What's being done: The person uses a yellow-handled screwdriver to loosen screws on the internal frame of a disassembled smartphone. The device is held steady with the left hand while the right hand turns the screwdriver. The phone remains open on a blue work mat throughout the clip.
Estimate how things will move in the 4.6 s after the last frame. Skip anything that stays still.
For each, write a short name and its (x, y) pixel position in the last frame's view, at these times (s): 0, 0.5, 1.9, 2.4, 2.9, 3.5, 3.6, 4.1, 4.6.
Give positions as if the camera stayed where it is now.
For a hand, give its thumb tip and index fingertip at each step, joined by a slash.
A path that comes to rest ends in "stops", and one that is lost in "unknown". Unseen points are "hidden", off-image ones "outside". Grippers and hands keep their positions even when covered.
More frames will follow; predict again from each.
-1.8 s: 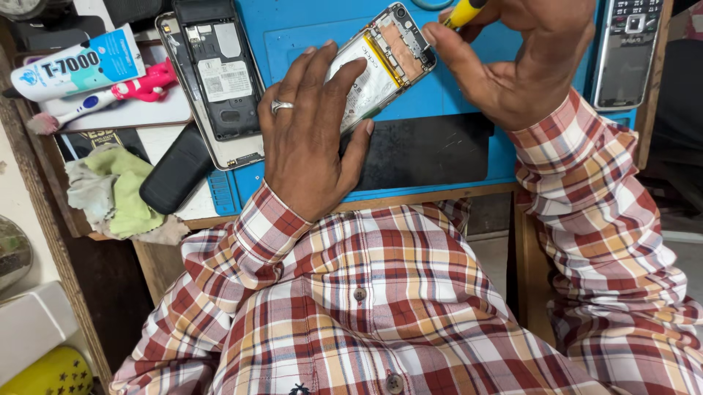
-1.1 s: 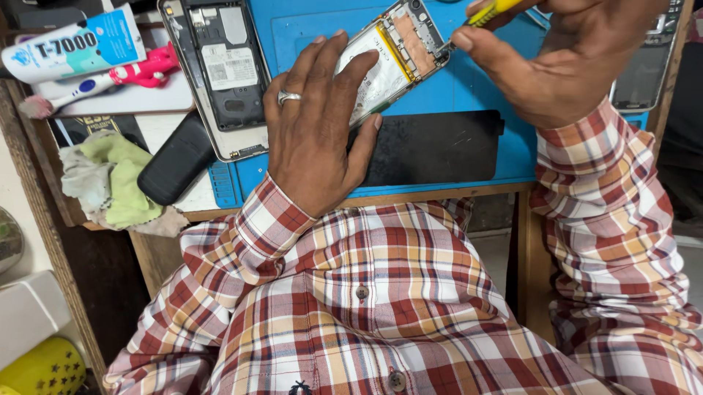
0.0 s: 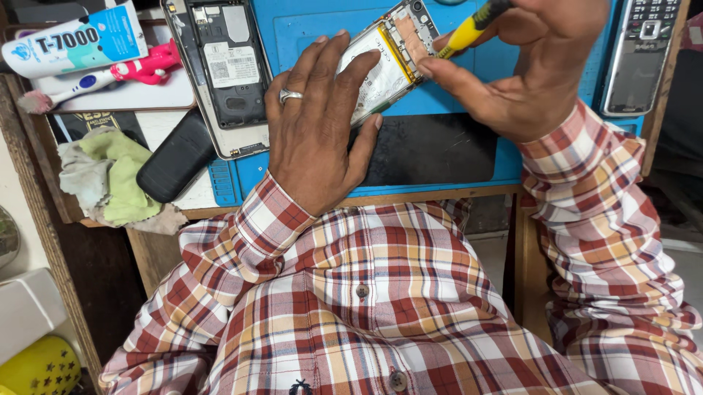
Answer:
yellow-handled screwdriver: (464, 35) (473, 53) outside outside outside outside outside outside outside
opened smartphone with white battery: (384, 65) (393, 73) (400, 77) (402, 76) (402, 77) (406, 77) (407, 78) (412, 64) (397, 62)
left hand: (372, 117)/(371, 55) (382, 127)/(381, 69) (392, 131)/(382, 64) (393, 130)/(384, 61) (395, 129)/(387, 61) (400, 129)/(392, 58) (401, 131)/(394, 60) (436, 125)/(411, 50) (415, 120)/(406, 102)
right hand: (442, 64)/outside (450, 76)/(505, 15) (496, 1)/outside outside (475, 7)/outside (470, 12)/outside (470, 13)/outside outside (468, 13)/outside

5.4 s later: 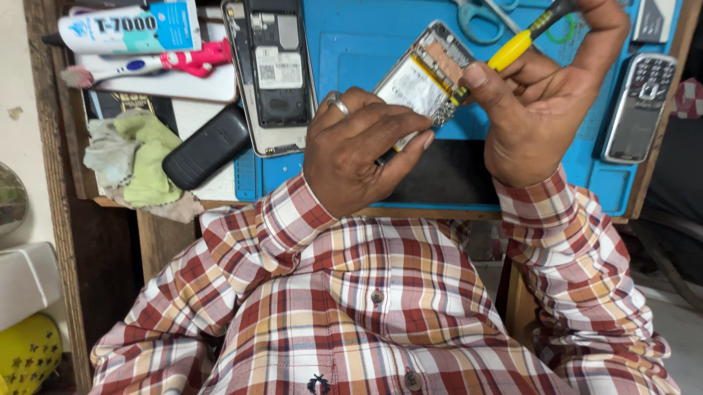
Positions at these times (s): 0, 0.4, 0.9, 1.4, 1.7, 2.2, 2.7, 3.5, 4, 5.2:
yellow-handled screwdriver: (511, 50) (503, 58) (550, 40) (523, 51) (512, 57) (545, 46) (576, 41) (565, 42) (556, 66) (556, 106)
left hand: (429, 138)/(424, 123) (425, 136)/(421, 129) (425, 133)/(418, 116) (432, 134)/(429, 115) (427, 130)/(424, 120) (421, 127)/(416, 121) (421, 112)/(419, 108) (405, 104)/(408, 102) (421, 122)/(434, 122) (415, 114)/(433, 120)
right hand: (478, 75)/(573, 9) (474, 81)/(572, 13) (517, 62)/(657, 7) (490, 75)/(594, 13) (478, 75)/(582, 11) (509, 68)/(638, 12) (606, 34)/outside (588, 41)/(670, 8) (516, 80)/(652, 46) (503, 104)/(663, 88)

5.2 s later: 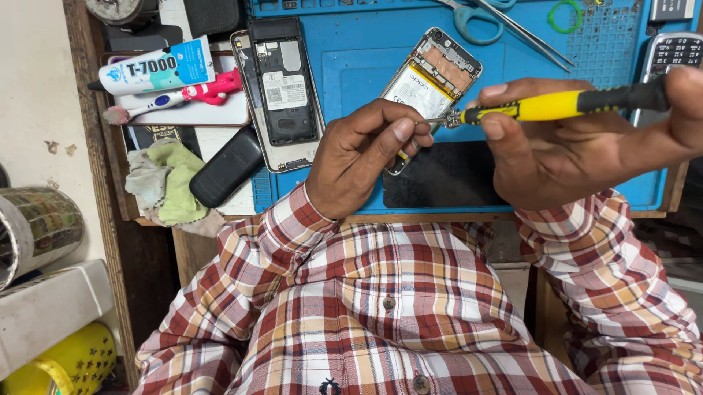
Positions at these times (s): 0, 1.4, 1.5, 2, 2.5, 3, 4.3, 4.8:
yellow-handled screwdriver: (547, 106) (545, 103) (541, 107) (576, 75) (593, 32) (571, 40) (559, 46) (565, 45)
opened smartphone with white battery: (423, 95) (423, 95) (423, 95) (423, 95) (422, 103) (415, 115) stops
left hand: (400, 125)/(422, 130) (414, 140)/(421, 125) (414, 141)/(421, 128) (426, 152)/(421, 111) (426, 149)/(411, 75) (404, 163)/(419, 77) (410, 162)/(434, 94) (409, 160)/(430, 87)
right hand: (495, 107)/(658, 80) (498, 111)/(654, 74) (494, 112)/(652, 78) (526, 84)/(599, 61) (615, 15)/(622, 15) (592, 23)/(598, 40) (573, 42)/outside (582, 31)/(595, 34)

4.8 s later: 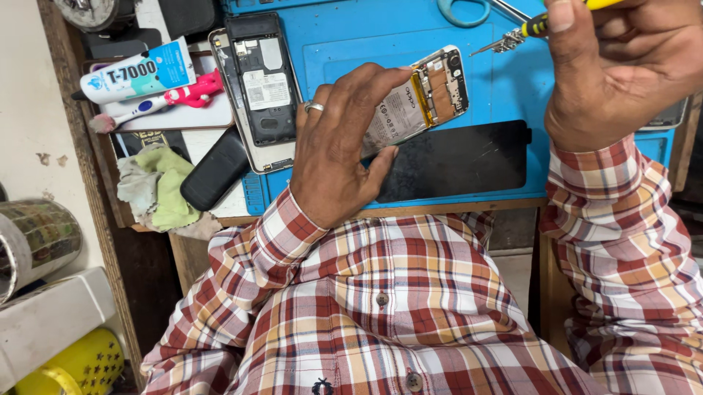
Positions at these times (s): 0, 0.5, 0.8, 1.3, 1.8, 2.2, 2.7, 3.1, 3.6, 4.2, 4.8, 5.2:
yellow-handled screwdriver: (543, 23) (588, 8) (586, 8) (533, 26) (554, 21) (557, 19) (538, 30) (534, 33) (529, 32) (508, 41) (511, 37) (515, 40)
opened smartphone with white battery: (400, 108) (394, 105) (392, 104) (395, 101) (397, 104) (399, 104) (402, 102) stops
left hand: (391, 152)/(401, 77) (389, 152)/(386, 69) (388, 151)/(385, 70) (389, 150)/(384, 68) (391, 153)/(385, 73) (391, 153)/(384, 81) (394, 151)/(388, 80) (399, 146)/(392, 73) (397, 144)/(390, 72) (397, 140)/(386, 72) (398, 135)/(393, 75) (399, 138)/(393, 82)
right hand: (560, 7)/(574, 10) (554, 11)/(565, 18) (550, 11)/(565, 24) (546, 23)/(609, 11) (534, 37)/outside (537, 29)/outside (556, 24)/outside (553, 30)/outside (549, 28)/outside (528, 40)/(581, 43) (499, 53)/(528, 34) (505, 53)/(547, 23)

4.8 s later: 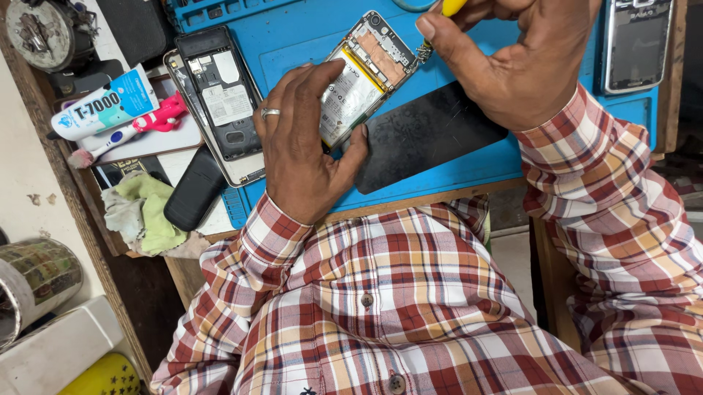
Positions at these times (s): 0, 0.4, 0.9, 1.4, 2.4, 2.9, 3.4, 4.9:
yellow-handled screwdriver: (451, 5) (455, 8) (441, 15) (451, 10) (454, 12) (434, 23) (418, 42) (402, 53)
opened smartphone with white battery: (357, 86) (355, 88) (348, 85) (350, 93) (330, 90) (331, 88) (331, 89) (334, 73)
flat black phone screen panel: (429, 135) (429, 135) (429, 135) (424, 152) (414, 152) stops
left hand: (360, 128)/(336, 66) (360, 131)/(338, 74) (364, 127)/(315, 62) (365, 133)/(320, 64) (380, 154)/(335, 86) (356, 126)/(344, 121) (372, 145)/(335, 109) (342, 148)/(327, 129)
right hand: (443, 25)/outside (450, 23)/outside (459, 9)/outside (473, 10)/outside (439, 42)/outside (413, 55)/outside (407, 64)/outside (396, 73)/outside

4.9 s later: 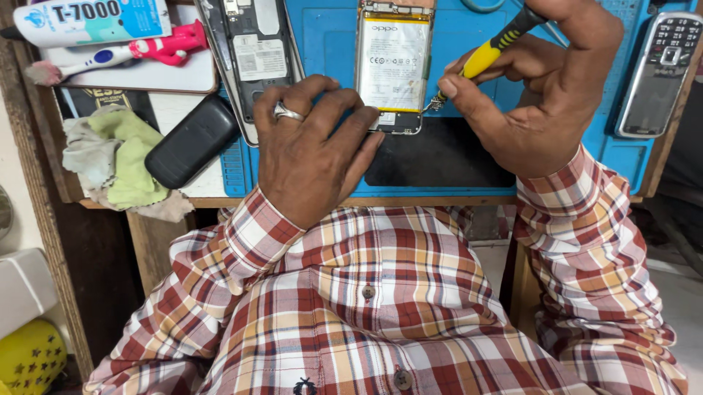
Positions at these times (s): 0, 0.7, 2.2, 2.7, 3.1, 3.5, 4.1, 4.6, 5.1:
yellow-handled screwdriver: (481, 59) (490, 66) (465, 89) (453, 102) (462, 82) (462, 88) (459, 95) (462, 89) (465, 87)
opened smartphone with white battery: (392, 60) (399, 60) (405, 56) (406, 58) (407, 55) (407, 58) stops
right hand: (457, 76)/(535, 15) (462, 82)/(545, 23) (440, 115)/(502, 50) (438, 128)/(463, 73) (436, 113)/(489, 31) (437, 123)/(488, 37) (435, 127)/(481, 50) (444, 122)/(484, 37) (438, 123)/(496, 36)

